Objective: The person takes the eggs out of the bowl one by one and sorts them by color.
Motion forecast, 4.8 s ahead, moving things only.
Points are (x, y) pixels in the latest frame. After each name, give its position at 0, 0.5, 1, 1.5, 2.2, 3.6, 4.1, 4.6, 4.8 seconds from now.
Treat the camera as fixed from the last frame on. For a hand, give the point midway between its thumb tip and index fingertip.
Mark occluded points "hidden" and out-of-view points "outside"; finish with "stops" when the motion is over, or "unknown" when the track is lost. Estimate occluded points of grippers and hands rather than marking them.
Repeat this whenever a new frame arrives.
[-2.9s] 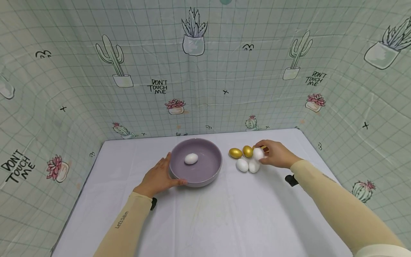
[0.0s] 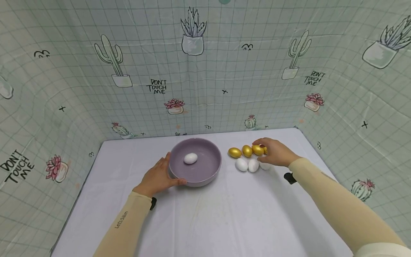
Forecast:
right hand: (256, 152) (234, 147) (216, 148) (202, 151) (196, 155) (192, 161) stops

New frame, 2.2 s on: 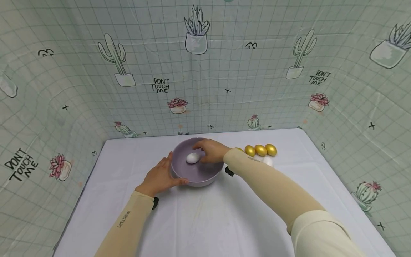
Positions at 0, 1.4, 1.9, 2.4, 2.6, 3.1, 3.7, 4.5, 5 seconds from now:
white egg: (193, 158) (191, 161) (192, 163) (192, 164) (192, 164) (193, 160) (212, 152) (256, 151) (272, 154)
right hand: (198, 154) (195, 161) (195, 161) (194, 162) (195, 162) (195, 159) (213, 152) (256, 152) (272, 153)

